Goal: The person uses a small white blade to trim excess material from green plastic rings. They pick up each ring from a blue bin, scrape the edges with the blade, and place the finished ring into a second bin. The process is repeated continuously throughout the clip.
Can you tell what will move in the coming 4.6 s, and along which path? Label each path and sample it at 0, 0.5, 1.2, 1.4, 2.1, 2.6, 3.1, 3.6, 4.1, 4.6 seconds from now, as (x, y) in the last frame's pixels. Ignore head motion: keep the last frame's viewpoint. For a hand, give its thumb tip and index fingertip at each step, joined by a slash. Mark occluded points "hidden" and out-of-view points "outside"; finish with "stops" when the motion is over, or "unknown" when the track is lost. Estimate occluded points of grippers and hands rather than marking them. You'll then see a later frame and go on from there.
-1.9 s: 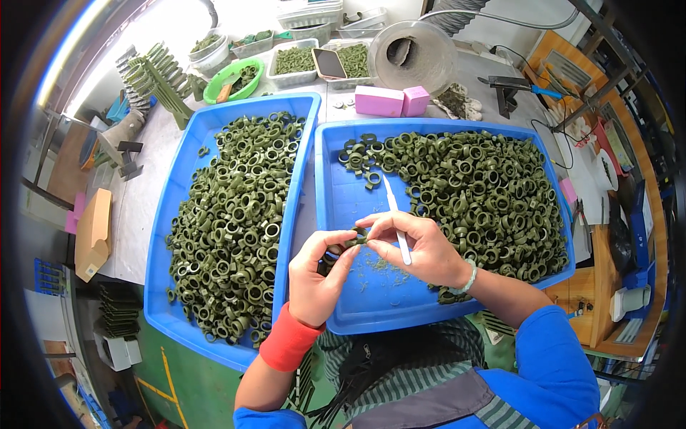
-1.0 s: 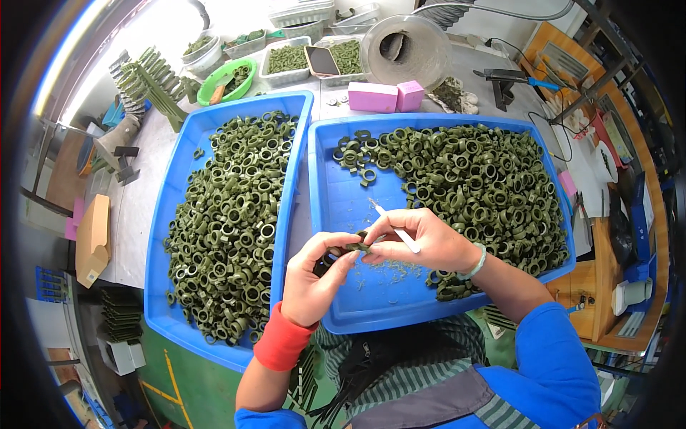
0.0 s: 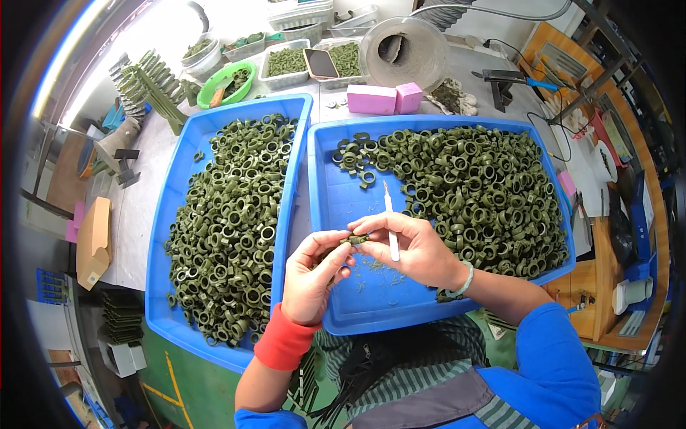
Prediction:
small white scalpel blade: (390, 221) (391, 221) (393, 224) (395, 224) (391, 222) (390, 225) (398, 214) (394, 220) (379, 159) (397, 207)
green plastic ring: (357, 238) (357, 241) (359, 245) (359, 245) (364, 250) (360, 257) (356, 239) (359, 240) (337, 237) hidden
green plastic ring: (368, 179) (368, 179) (368, 179) (368, 179) (368, 179) (368, 179) (368, 179) (368, 179) (368, 178) (351, 235)
handful of green plastic rings: (323, 258) (325, 259) (326, 278) (327, 277) (324, 262) (323, 259) (324, 257) (325, 257) (317, 264) (326, 256)
left hand: (343, 248)/(346, 234) (343, 248)/(346, 234) (338, 247)/(347, 238) (339, 248)/(348, 239) (354, 261)/(353, 248) (345, 254)/(350, 246) (348, 250)/(342, 243) (352, 253)/(344, 244) (322, 238)/(333, 225) (343, 246)/(345, 232)
right hand: (367, 249)/(356, 232) (368, 247)/(356, 232) (375, 246)/(359, 239) (377, 246)/(361, 238) (371, 259)/(365, 246) (373, 265)/(366, 251) (371, 256)/(369, 237) (372, 251)/(370, 242) (378, 184)/(373, 182) (364, 244)/(372, 235)

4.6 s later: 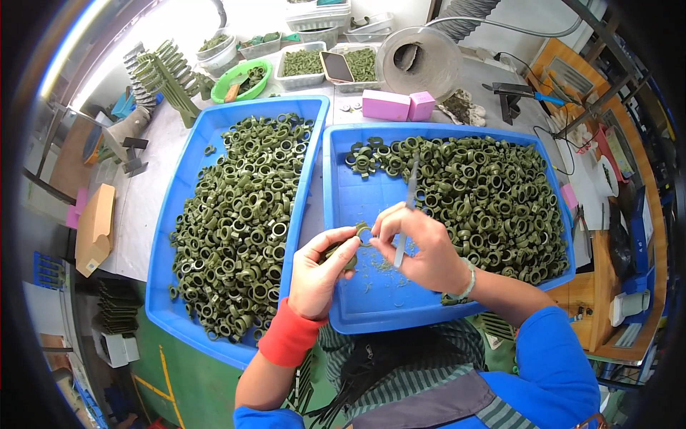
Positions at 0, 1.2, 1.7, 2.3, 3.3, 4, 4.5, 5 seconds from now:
small white scalpel blade: (408, 210) (421, 235) (419, 245) (395, 229) (374, 156) (389, 223) stops
green plastic ring: (364, 234) (383, 285) (361, 242) (370, 240) hidden hidden hidden hidden
green plastic ring: hidden hidden hidden hidden (369, 163) (361, 238) stops
handful of green plastic rings: (337, 255) (345, 277) (327, 258) (329, 254) hidden hidden hidden hidden
left hand: (354, 245)/(356, 232) (374, 273)/(379, 272) (346, 241)/(350, 238) (355, 247)/(356, 235) (310, 228)/(306, 209) (351, 244)/(352, 229) stops
right hand: (375, 245)/(384, 236) (410, 246)/(402, 253) (401, 248)/(394, 246) (378, 249)/(374, 231) (373, 167)/(369, 161) (374, 232)/(363, 230) (380, 241)/(370, 228) (381, 243)/(371, 229)

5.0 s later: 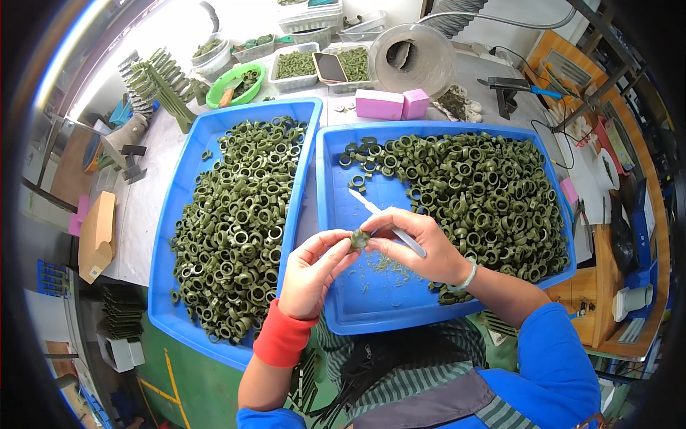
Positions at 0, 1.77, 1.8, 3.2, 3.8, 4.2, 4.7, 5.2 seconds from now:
green plastic ring: (359, 240) hidden hidden (331, 265) (322, 260) (323, 256) (326, 257) hidden
green plastic ring: (357, 183) (355, 238) (357, 237) (360, 243) (362, 250) (359, 243) (358, 248) (361, 253)
left hand: (345, 247)/(348, 233) (348, 247)/(351, 227) (350, 248)/(352, 226) (356, 256)/(361, 244) (349, 253)/(353, 242) (348, 247)/(348, 241) (350, 247)/(349, 243) (343, 250)/(347, 246)
right hand: (375, 244)/(365, 230) (366, 250)/(369, 235) (367, 250)/(369, 234) (372, 255)/(368, 241) (378, 250)/(369, 240) (365, 252)/(359, 238) (365, 251)/(359, 240) (374, 250)/(362, 248)

